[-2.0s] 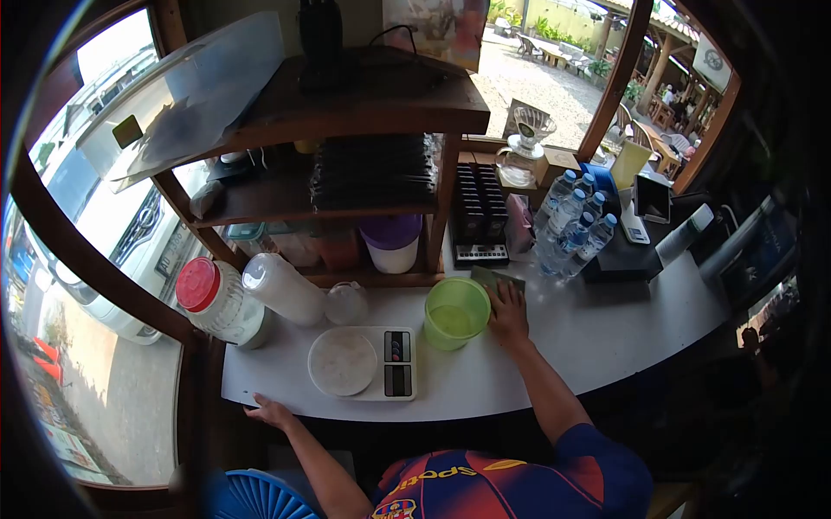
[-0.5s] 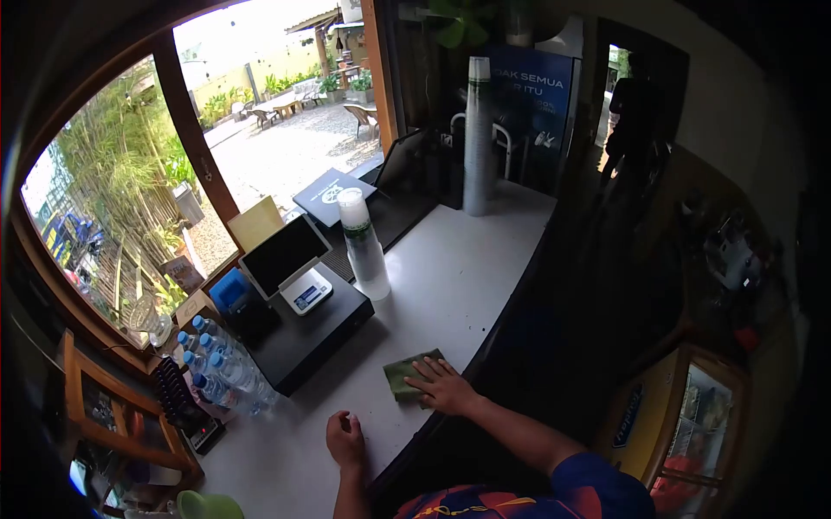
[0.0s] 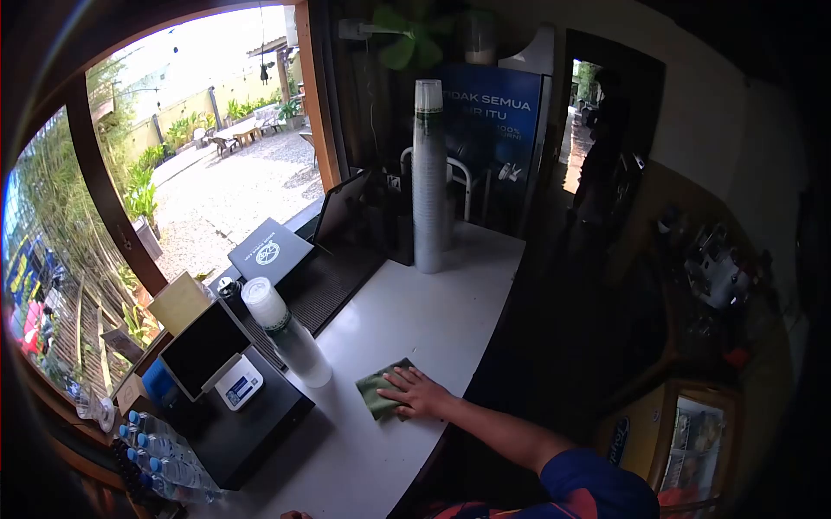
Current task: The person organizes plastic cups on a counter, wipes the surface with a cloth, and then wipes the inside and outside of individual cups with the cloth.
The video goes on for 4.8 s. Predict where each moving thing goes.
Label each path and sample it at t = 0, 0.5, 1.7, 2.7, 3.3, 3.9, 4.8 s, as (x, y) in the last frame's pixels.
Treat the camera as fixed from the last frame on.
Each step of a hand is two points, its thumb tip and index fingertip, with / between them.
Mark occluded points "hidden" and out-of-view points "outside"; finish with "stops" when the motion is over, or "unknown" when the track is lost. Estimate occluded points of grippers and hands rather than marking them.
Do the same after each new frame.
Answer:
green cloth: (386, 389) (430, 285) (377, 358) (381, 316) (376, 339) (375, 318) (269, 512)
shorter stack of plastic cups: (287, 333) (287, 333) (287, 333) (287, 333) (287, 333) (288, 487) outside
left hand: (305, 515)/(302, 518) (301, 505)/(299, 516) (304, 511)/outside (308, 502)/(277, 513) (307, 324)/(253, 328) (303, 465)/(272, 478) unknown
right hand: (397, 408)/(381, 388) (426, 308)/(422, 288) (384, 378)/(370, 358) (382, 333)/(376, 314) (386, 357)/(370, 341) (388, 335)/(374, 318) outside/(266, 514)

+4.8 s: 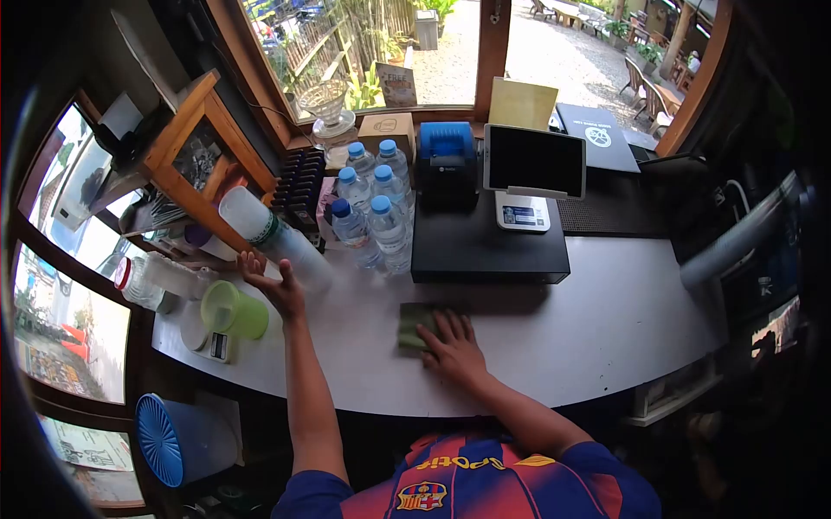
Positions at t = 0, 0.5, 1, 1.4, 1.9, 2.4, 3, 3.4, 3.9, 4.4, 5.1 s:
green cloth: (428, 327) (433, 342) (594, 292) (657, 309) (716, 314) (717, 314) (710, 324) stops
tall stack of plastic cups: (740, 234) (740, 234) (740, 234) (740, 234) (740, 234) (750, 213) (736, 229) (617, 224) (381, 250) (595, 321) (595, 321)
left hand: (287, 259)/(245, 255) (310, 334)/(305, 327) (311, 332)/(310, 329) (544, 327)/(530, 337) (773, 233)/(774, 185) (768, 245)/(772, 209) (749, 266)/(759, 208) (709, 297)/(711, 217) (474, 280)/(354, 206) (760, 327)/(744, 149) (608, 158)/outside
right hand: (426, 357)/(422, 326) (437, 373)/(428, 343) (588, 308)/(595, 282) (649, 326)/(656, 303) (704, 314)/(714, 311) (709, 315)/(721, 310) (694, 314)/(708, 290) (586, 352)/(593, 308) (449, 355)/(453, 313) (579, 339)/(550, 291) (604, 305)/(627, 275)

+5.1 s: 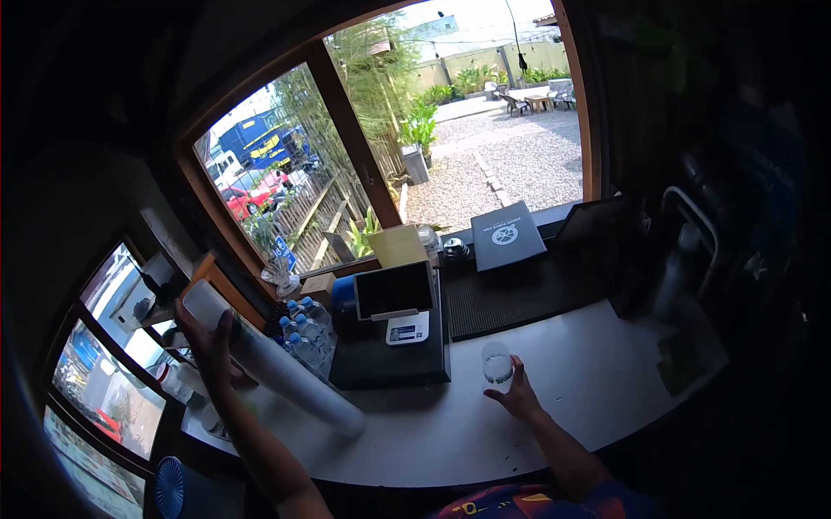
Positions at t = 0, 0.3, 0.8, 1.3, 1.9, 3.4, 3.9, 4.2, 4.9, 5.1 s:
green cloth: (679, 362) (679, 362) (679, 362) (679, 362) (679, 362) (622, 392) (509, 391) (489, 403) (518, 425) (520, 431)
clear plastic cup with green print: hidden (189, 291) (188, 207) (552, 393) (536, 396) (547, 367) stops
clear plastic cup with green print: hidden hidden hidden hidden (216, 312) (464, 426) (482, 434) (486, 454) (510, 481) (511, 457)
left hand: (217, 311)/(171, 298) (194, 272)/(162, 261) (245, 207)/(130, 191) (342, 390)/(288, 380) (230, 314)/(200, 300) (498, 445)/(467, 422) (504, 461)/(474, 422) (488, 486)/(485, 442) (487, 493)/(520, 468) (490, 475)/(516, 445)
right hand: (487, 391)/(515, 358) (539, 383)/(564, 351) (504, 413)/(546, 341) (529, 423)/(566, 380) (520, 421)/(551, 384) (636, 386)/(631, 386) (506, 414)/(511, 389) (520, 410)/(494, 392) (513, 435)/(503, 404) (507, 459)/(509, 414)

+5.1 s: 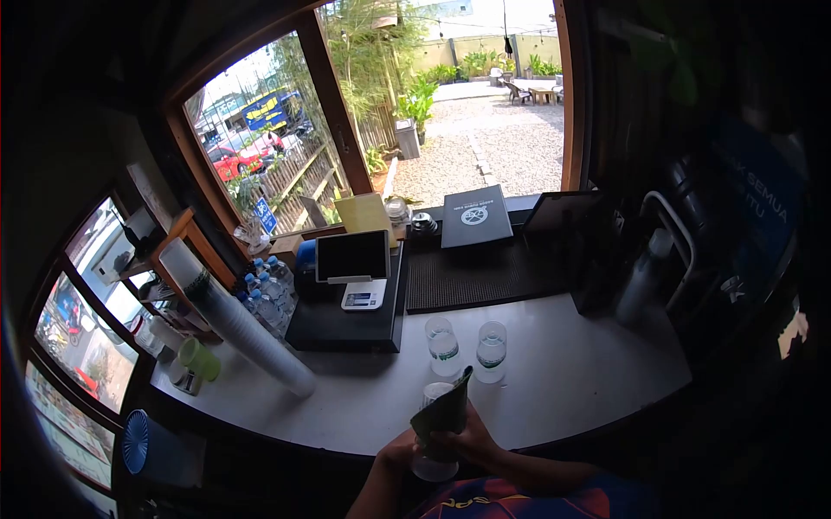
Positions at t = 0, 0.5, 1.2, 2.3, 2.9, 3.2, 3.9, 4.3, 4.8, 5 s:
green cloth: (445, 409) (478, 443) (469, 429) (457, 407) (572, 377) (526, 403) (462, 402) (453, 382) (460, 404) (478, 399)
clear plastic cup with green print: (443, 346) (443, 346) (443, 346) (443, 346) (443, 346) (442, 344) (440, 389) (449, 408) (450, 383) (468, 400)
clear plastic cup with green print: (438, 435) (473, 416) (434, 433) (405, 384) (380, 375) stops
left hand: (413, 449)/(449, 425) (421, 411)/(449, 394) (428, 418)/(448, 407) (414, 421)/(395, 396) (402, 398)/(356, 392) (458, 357)/(415, 330) (431, 392)/(435, 378) (430, 400)/(444, 384) (443, 400)/(438, 376) (457, 407)/(456, 387)
right hand: (431, 436)/(441, 391) (447, 451)/(464, 397) (436, 456)/(423, 400) (450, 416)/(445, 390) (602, 365)/(569, 344) (527, 407)/(504, 390) (435, 406)/(465, 361) (461, 381)/(466, 351) (456, 424)/(470, 381) (477, 400)/(477, 375)

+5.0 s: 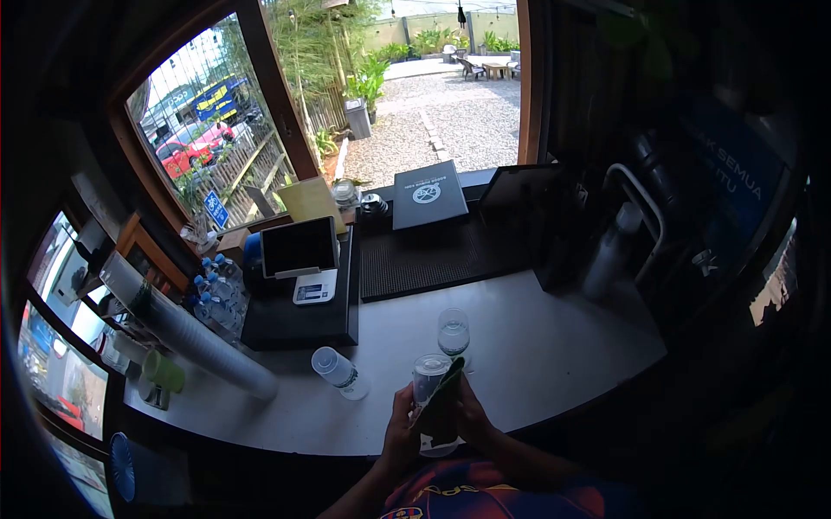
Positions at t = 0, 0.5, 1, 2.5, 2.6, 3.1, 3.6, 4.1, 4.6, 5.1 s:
green cloth: (443, 400) (422, 387) (408, 416) (499, 398) (491, 405) (453, 401) (392, 455) (433, 454) (499, 380) (521, 322)
clear plastic cup with green print: (434, 396) (421, 409) (402, 410) (379, 331) stops
clear plastic cup with green print: (453, 335) (453, 335) (453, 335) (482, 380) (475, 385) (436, 420) (403, 429) (424, 445) (433, 353) (428, 336)
left hand: (422, 405)/(419, 383) (398, 411)/(404, 397) (378, 413)/(394, 406) (486, 411)/(463, 369) (471, 423)/(459, 382) (417, 444)/(427, 419) (377, 445)/(398, 436) (415, 465)/(419, 432) (449, 372)/(416, 347) (278, 396)/(268, 393)
right hand: (443, 396)/(440, 368) (425, 393)/(411, 360) (407, 424)/(405, 382) (482, 411)/(481, 378) (487, 402)/(482, 376) (446, 406)/(448, 379) (374, 455)/(405, 433) (426, 452)/(435, 424) (503, 383)/(493, 379) (540, 316)/(521, 297)

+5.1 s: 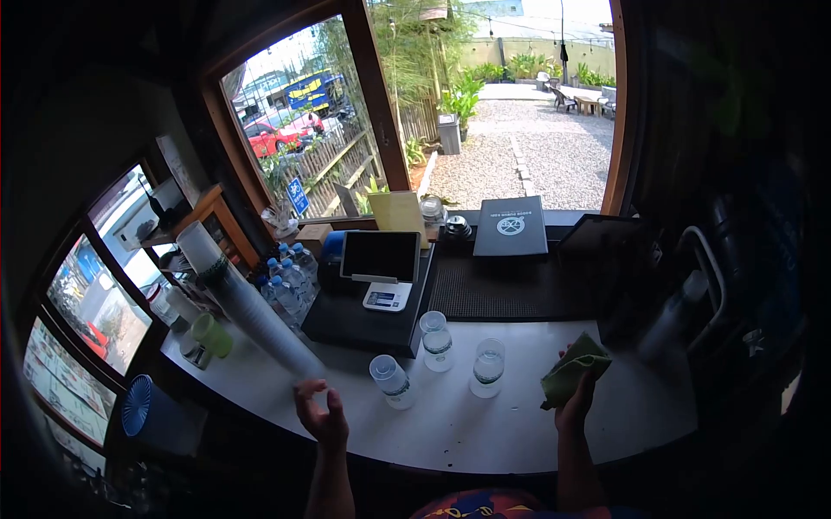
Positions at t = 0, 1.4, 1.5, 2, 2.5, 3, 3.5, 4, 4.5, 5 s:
green cloth: (575, 371) (547, 442) (510, 454) (530, 430) (543, 415) (560, 433) (569, 430) (518, 452) (535, 458) (532, 462)
clear plastic cup with green print: hidden (517, 450) (513, 431) (521, 423) (527, 413) (535, 425) (511, 375) stops
clear plastic cup with green print: hidden hidden hidden hidden hidden hidden hidden (212, 255) (158, 225) (541, 411)
left hand: (333, 391)/(322, 386) (499, 473)/(504, 433) (497, 457)/(498, 418) (504, 447)/(504, 425) (516, 439)/(506, 414) (535, 443)/(525, 403) (473, 418)/(456, 389) (229, 267)/(199, 250) (176, 255)/(140, 236) (530, 444)/(524, 405)
right hand: (594, 370)/(581, 348) (500, 450)/(531, 419) (504, 455)/(522, 426) (536, 425)/(532, 403) (548, 410)/(537, 394) (563, 428)/(562, 409) (582, 420)/(579, 405) (529, 455)/(536, 426) (541, 462)/(552, 423) (554, 441)/(536, 425)

